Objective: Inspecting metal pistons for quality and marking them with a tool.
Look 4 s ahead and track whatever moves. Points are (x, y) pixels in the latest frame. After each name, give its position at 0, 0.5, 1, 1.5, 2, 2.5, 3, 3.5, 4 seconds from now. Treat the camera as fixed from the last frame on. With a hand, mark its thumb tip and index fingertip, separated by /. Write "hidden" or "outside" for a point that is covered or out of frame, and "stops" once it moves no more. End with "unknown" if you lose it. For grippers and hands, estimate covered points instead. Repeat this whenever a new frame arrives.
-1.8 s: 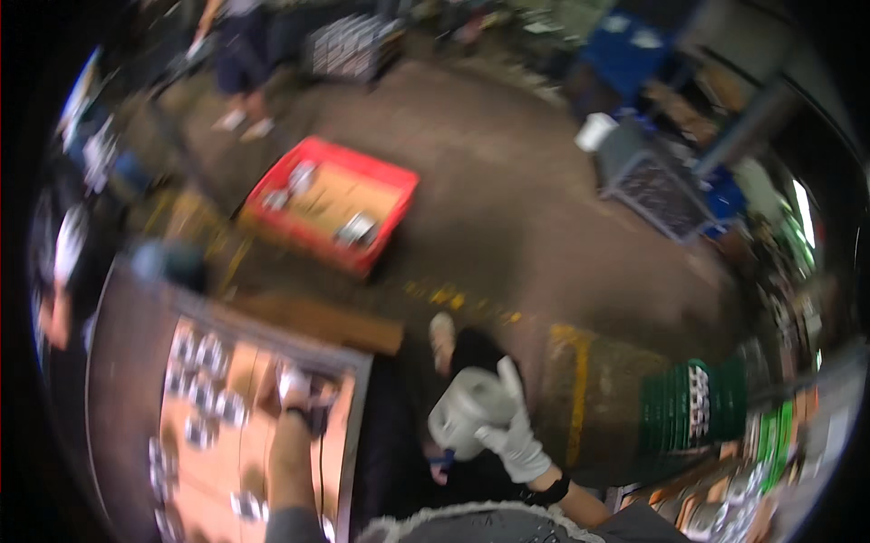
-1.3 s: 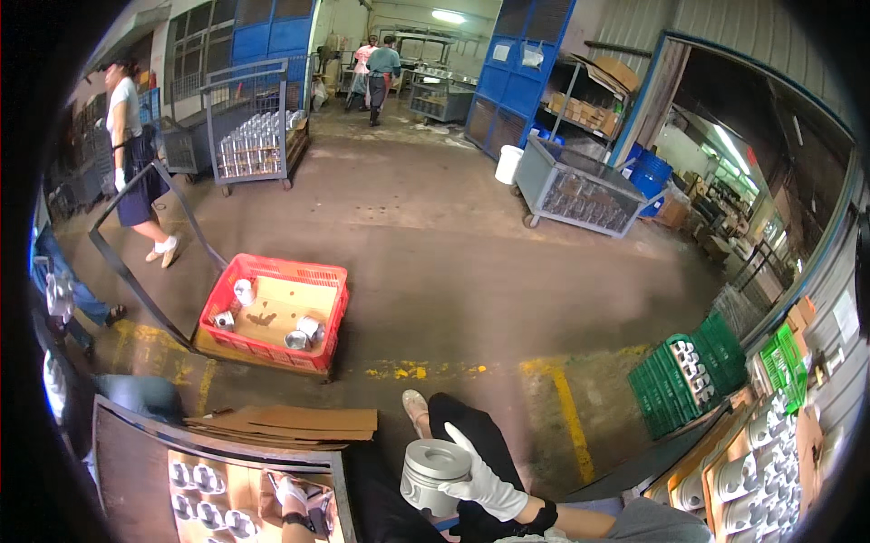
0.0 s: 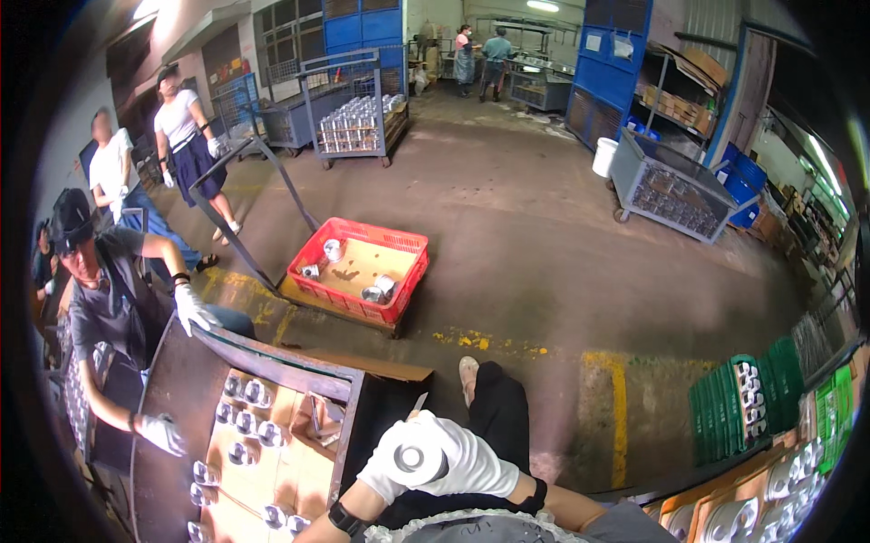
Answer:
silver metal piston: (416, 455) (412, 460) (422, 454) (408, 446) (407, 443) (393, 439) stops
flat metal scraper: (417, 405) (434, 403) (440, 403) (420, 410) (386, 436) (366, 427) (363, 430) hidden hidden
left hand: (385, 424)/(398, 418) (408, 420)/(430, 421) (429, 456)/(437, 438) (411, 437)/(425, 432) (414, 430)/(427, 429) (406, 430)/(410, 414) (398, 428)/(405, 414) (408, 440)/(413, 420) (394, 430)/(411, 421)
right hand: (412, 475)/(419, 423) (447, 414)/(427, 412) (443, 409)/(427, 406) (429, 420)/(423, 406) (410, 430)/(395, 423) (387, 415)/(378, 410) (382, 422)/(375, 419) stops

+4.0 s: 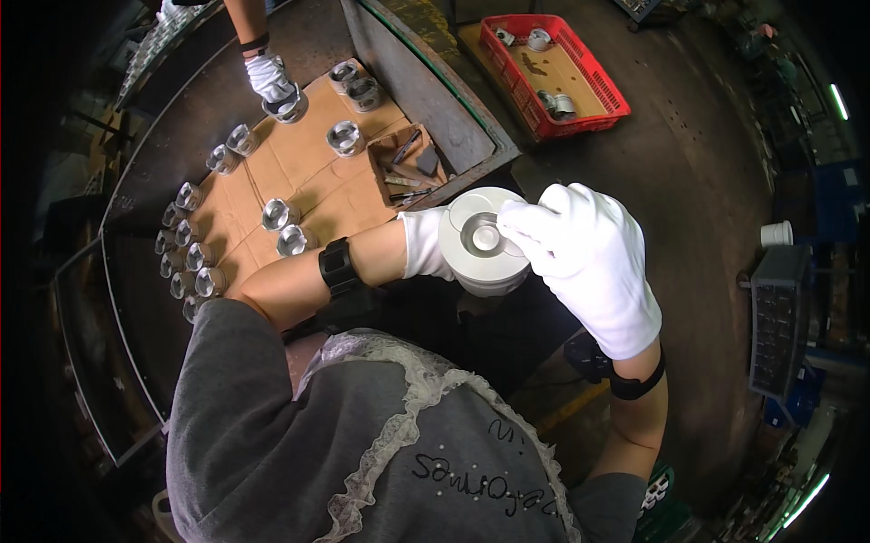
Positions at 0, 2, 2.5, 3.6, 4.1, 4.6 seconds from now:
silver metal piston: (487, 242) (289, 211) (355, 158) (357, 106) (426, 214) (512, 235)
black marker pen: (406, 145) (406, 145) (394, 139) (418, 100) (573, 200) (661, 274)
left hand: (495, 235)/(515, 241) (303, 174)/(338, 170) (375, 162)/(386, 151) (361, 97)/(392, 92) (511, 189)/(526, 204) (499, 203)/(521, 218)
right hand: (531, 231)/(526, 220) (425, 128)/(432, 108) (449, 164)/(442, 149) (440, 153)/(457, 123) (580, 167)/(561, 184) (676, 252)/(662, 261)

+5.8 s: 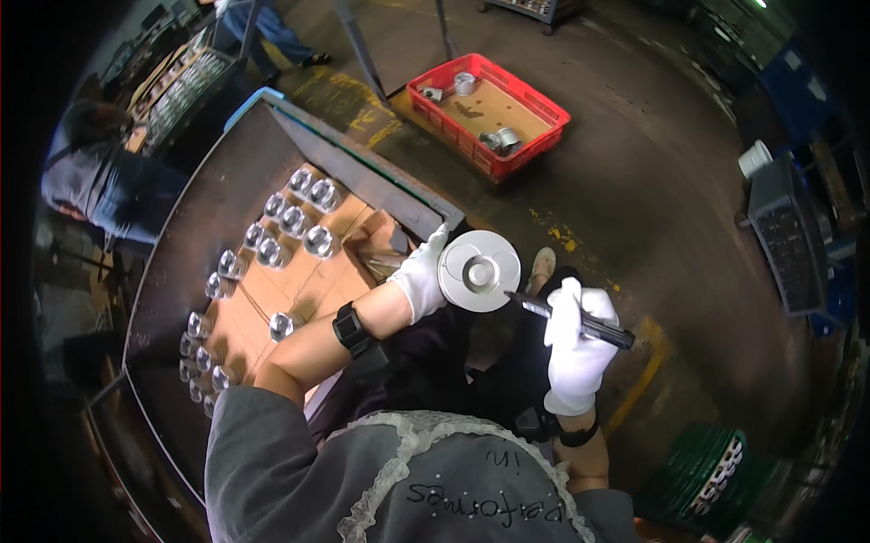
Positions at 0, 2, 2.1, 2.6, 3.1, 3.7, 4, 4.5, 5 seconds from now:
silver metal piston: (478, 270) (474, 92) stops
silver metal piston: (231, 265) (231, 265) (231, 265) (231, 265) (231, 265) (231, 265) (231, 265) (231, 265) (241, 293)
black marker pen: (571, 318) (615, 325) (609, 315) (579, 285) (446, 214) (381, 269) stops
left hand: (449, 228)/(481, 239) (552, 261)/(537, 278) (538, 303)/(525, 301) (526, 325)/(506, 308) (395, 265)/(417, 275) (384, 297)/(386, 312) (324, 348)/(317, 348) (244, 276)/(237, 268) (241, 290)/(236, 284)
right hand: (563, 295)/(562, 305) (632, 303)/(616, 315) (630, 287)/(615, 301) (577, 253)/(576, 264) (427, 227)/(420, 217) (380, 266)/(380, 255) (383, 275)/(390, 268) (368, 293)/(370, 295) (367, 296)/(368, 299)

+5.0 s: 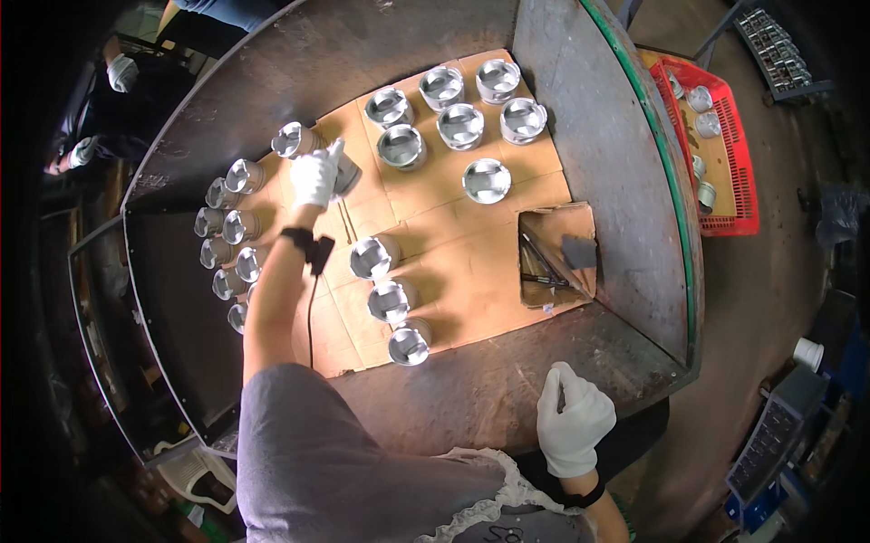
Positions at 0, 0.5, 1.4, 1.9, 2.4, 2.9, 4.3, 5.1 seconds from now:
silver metal piston: (334, 174) (479, 284) (694, 493) (696, 490) (693, 466) (679, 483) (682, 486) (691, 492)
left hand: (331, 162)/(327, 148) (505, 217)/(513, 215) (686, 441)/(691, 439) (685, 449)/(691, 455) (697, 440)/(700, 421) (691, 470)/(692, 456) (705, 466)/(705, 455) (669, 493)/(713, 464)
right hand: (559, 375)/(559, 380) (553, 383)/(553, 377) (663, 496)/(731, 490) (664, 492)/(731, 486) (681, 483)/(691, 437) (659, 472)/(683, 460) (677, 483)/(691, 450) (694, 472)/(689, 459)

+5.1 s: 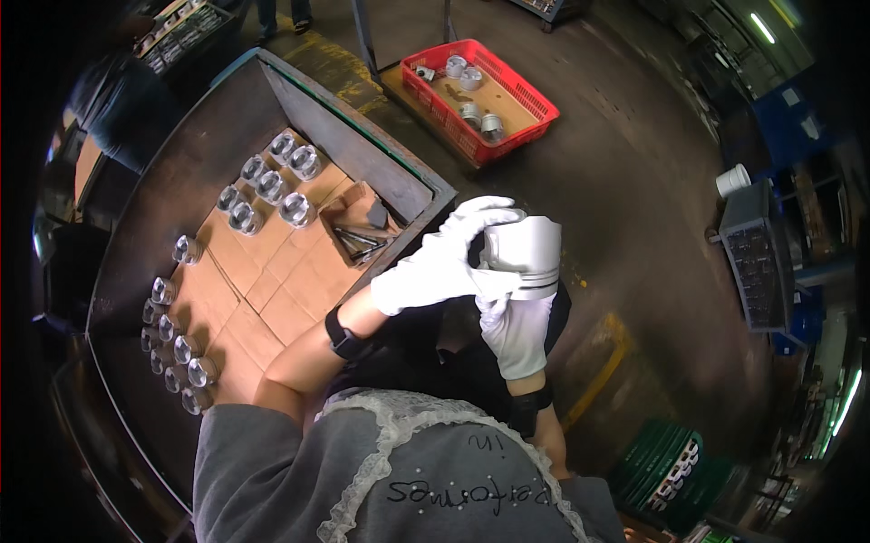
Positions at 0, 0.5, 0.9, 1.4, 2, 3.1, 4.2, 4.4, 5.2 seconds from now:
silver metal piston: (519, 257) (521, 242) (493, 248) (516, 273) (523, 275) (235, 286) (261, 244) stops
silver metal piston: (188, 250) (188, 250) (188, 250) (188, 250) (188, 250) (188, 250) (188, 250) (188, 239) (239, 214)
left hand: (504, 280)/(511, 218) (459, 243)/(486, 209) (476, 249)/(495, 238) (515, 305)/(485, 213) (518, 311)/(502, 222) (238, 284)/(238, 285) (212, 270)/(204, 254) (198, 273)/(194, 254) (271, 227)/(283, 218)
right hand: (547, 260)/(496, 241) (538, 270)/(545, 234) (453, 280)/(550, 247) (537, 262)/(530, 225) (540, 259)/(499, 230) (326, 272)/(320, 256) (350, 280)/(338, 265) (352, 281)/(338, 266) (331, 279)/(319, 266)

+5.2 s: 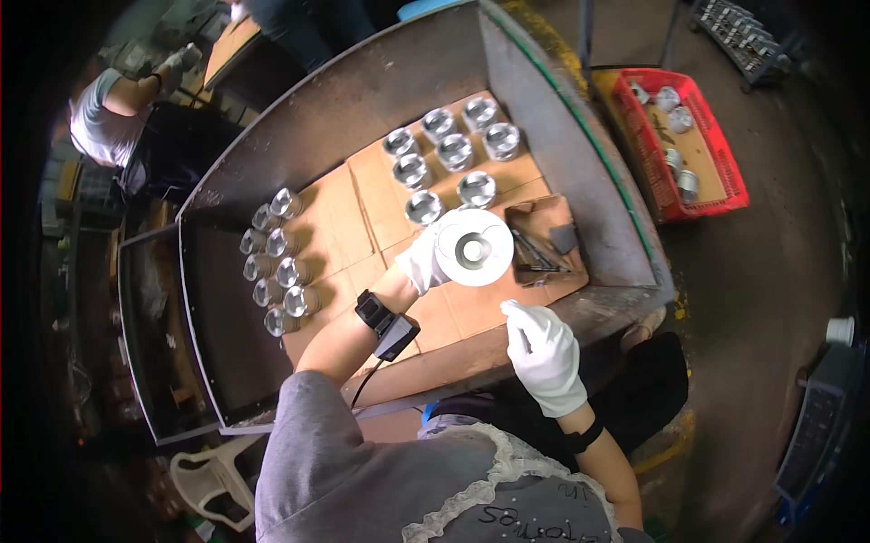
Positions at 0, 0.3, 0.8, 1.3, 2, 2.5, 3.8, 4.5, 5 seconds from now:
silver metal piston: (474, 247) (608, 328) (707, 431) (719, 403) (697, 407) (717, 432) (430, 290) (401, 225) (370, 244)
left hand: (461, 218)/(478, 213) (562, 232)/(579, 214) (698, 363)/(707, 354) (663, 371)/(682, 322) (673, 319)/(705, 336) (675, 428)/(709, 351) (440, 258)/(443, 247) (412, 216)/(412, 221) (427, 318)/(405, 322)
right hand: (519, 322)/(514, 306) (606, 346)/(594, 322) (688, 377)/(649, 366) (714, 392)/(693, 343) (626, 383)/(723, 395) (716, 388)/(705, 348) (494, 297)/(502, 266) (524, 308)/(526, 296) (511, 299)/(521, 288)

